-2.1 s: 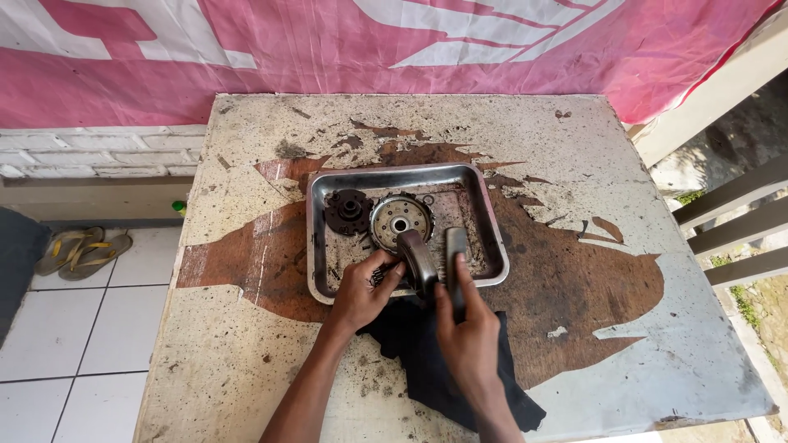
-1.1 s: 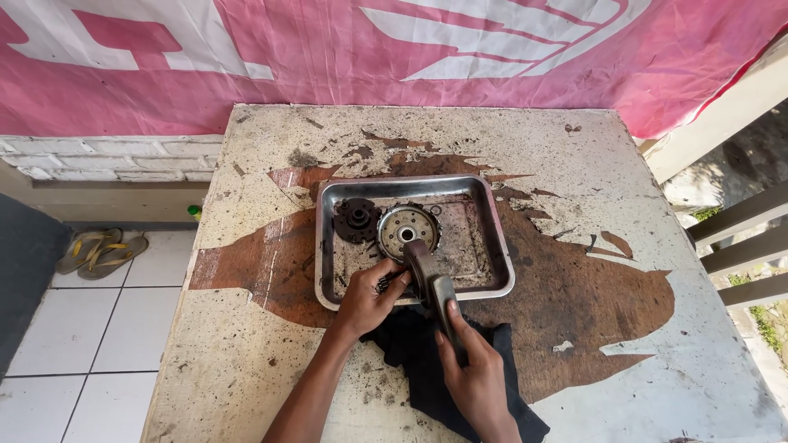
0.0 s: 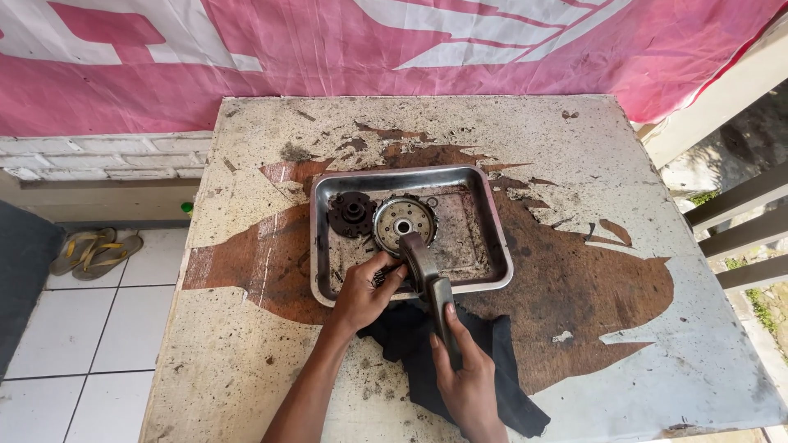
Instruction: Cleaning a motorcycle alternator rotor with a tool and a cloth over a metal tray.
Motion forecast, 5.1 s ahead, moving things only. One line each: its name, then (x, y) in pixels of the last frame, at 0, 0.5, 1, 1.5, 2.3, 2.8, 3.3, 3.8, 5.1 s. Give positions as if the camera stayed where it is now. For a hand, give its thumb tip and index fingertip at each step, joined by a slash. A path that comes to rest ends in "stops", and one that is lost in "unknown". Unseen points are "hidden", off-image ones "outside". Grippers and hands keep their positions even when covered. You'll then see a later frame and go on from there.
dark scrubbing brush: (446, 320) (435, 300) (446, 300) (434, 265) (446, 301) (438, 276) (435, 264) (438, 274) (440, 285)
right hand: (437, 345)/(449, 309) (425, 326)/(438, 286) (434, 324)/(450, 285) (429, 289)/(438, 251) (437, 326)/(451, 288) (430, 299)/(439, 261) (427, 287)/(438, 248) (432, 296)/(441, 260) (435, 308)/(444, 270)

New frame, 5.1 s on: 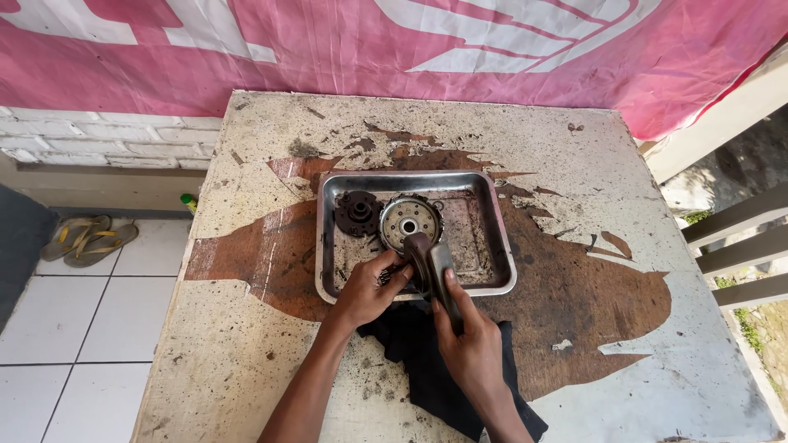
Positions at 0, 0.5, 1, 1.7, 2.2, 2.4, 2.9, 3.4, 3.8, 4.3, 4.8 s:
dark scrubbing brush: (446, 288) (456, 321) (443, 289) (444, 291) (434, 278) (442, 291) (435, 277) (463, 319) (439, 282) (452, 320) (448, 309)
right hand: (440, 310)/(450, 273) (448, 345)/(459, 308) (437, 316)/(447, 276) (436, 315)/(448, 276) (430, 301)/(440, 261) (435, 317)/(445, 278) (430, 300)/(440, 260) (454, 341)/(469, 307) (434, 304)/(446, 270) (445, 343)/(459, 310) (441, 331)/(456, 298)

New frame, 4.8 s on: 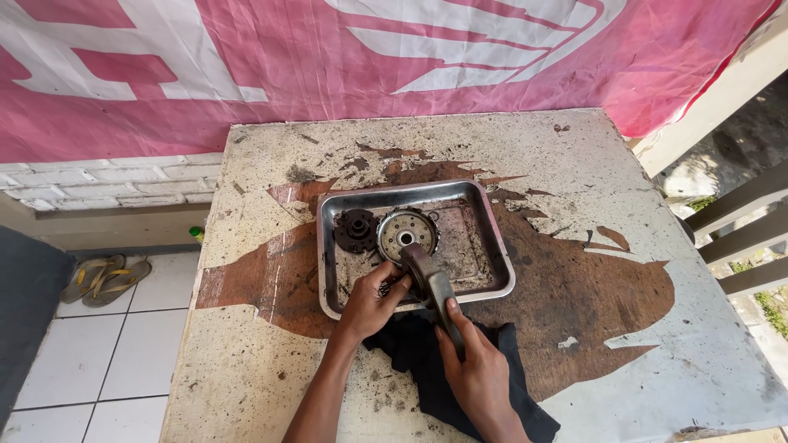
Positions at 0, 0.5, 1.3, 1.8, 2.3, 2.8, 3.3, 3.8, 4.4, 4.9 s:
dark scrubbing brush: (447, 315) (429, 284) (449, 307) (449, 296) (452, 319) (451, 331) (440, 301) (469, 332) (461, 328) (445, 317)
metal rotor drum with shaft: (419, 271) (408, 269) (417, 271) (418, 274) (419, 272) (422, 275) (414, 269) (425, 281) (426, 285) (422, 279)
right hand: (442, 337)/(453, 304) (429, 305)/(436, 270) (446, 333)/(453, 298) (448, 324)/(455, 284) (447, 344)/(455, 309) (447, 357)/(455, 323) (436, 324)/(443, 289) (459, 357)/(472, 323) (450, 353)/(464, 320) (439, 348)/(446, 306)

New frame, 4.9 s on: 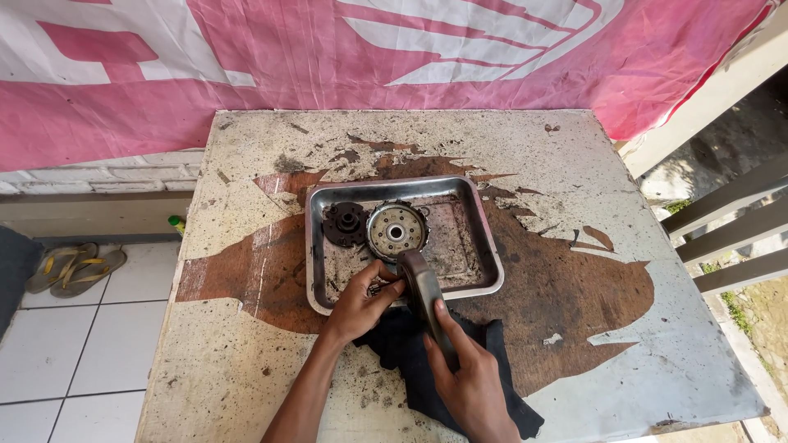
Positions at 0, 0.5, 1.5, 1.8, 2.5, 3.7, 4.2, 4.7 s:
dark scrubbing brush: (436, 315) (434, 288) (448, 352) (437, 291) (437, 297) (437, 295) (445, 330) (438, 321)
right hand: (429, 346)/(438, 304) (426, 316)/(437, 277) (440, 379)/(452, 344) (427, 317)/(441, 281) (429, 322)/(441, 287) (429, 320)/(442, 282) (437, 357)/(450, 320) (431, 349)/(444, 310)

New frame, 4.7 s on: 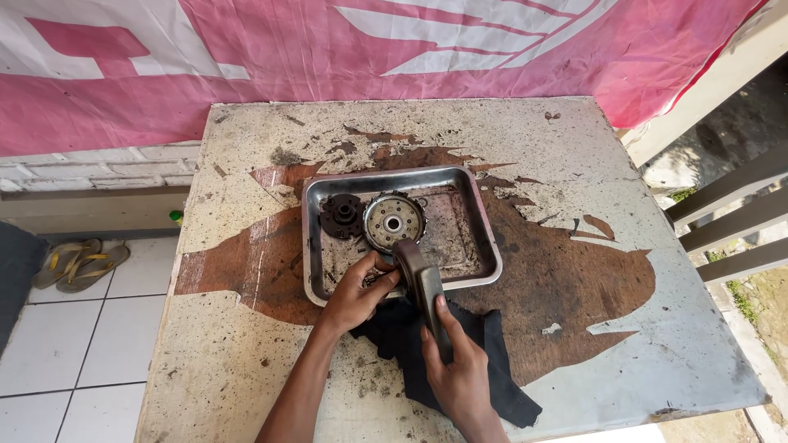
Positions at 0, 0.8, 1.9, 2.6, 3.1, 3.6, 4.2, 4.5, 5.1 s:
dark scrubbing brush: (435, 311) (445, 335) (427, 275) (432, 283) (437, 316) (445, 330) (442, 323) (437, 299) (435, 295)
right hand: (428, 339)/(441, 300) (437, 359)/(450, 327) (421, 300)/(430, 263) (424, 311)/(438, 271) (429, 340)/(444, 306) (435, 356)/(450, 320) (433, 348)/(445, 314) (427, 323)/(442, 288) (426, 319)/(440, 286)

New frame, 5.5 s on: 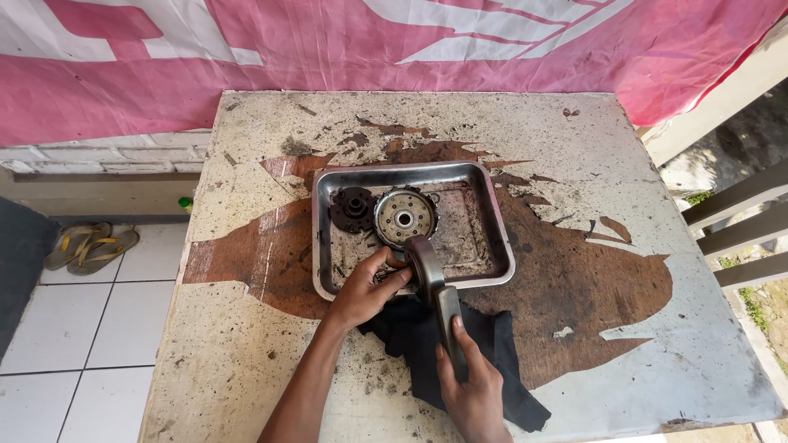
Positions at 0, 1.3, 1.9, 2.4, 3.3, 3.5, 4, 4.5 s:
dark scrubbing brush: (453, 331) (453, 312) (446, 310) (443, 292) (450, 315) (439, 270) (455, 332) (469, 278)
right hand: (444, 356)/(458, 320) (441, 335)/(458, 304) (435, 334)/(450, 301) (434, 318)/(449, 282) (441, 338)/(456, 304) (432, 297)/(444, 259) (445, 356)/(461, 323) (457, 300)/(471, 267)

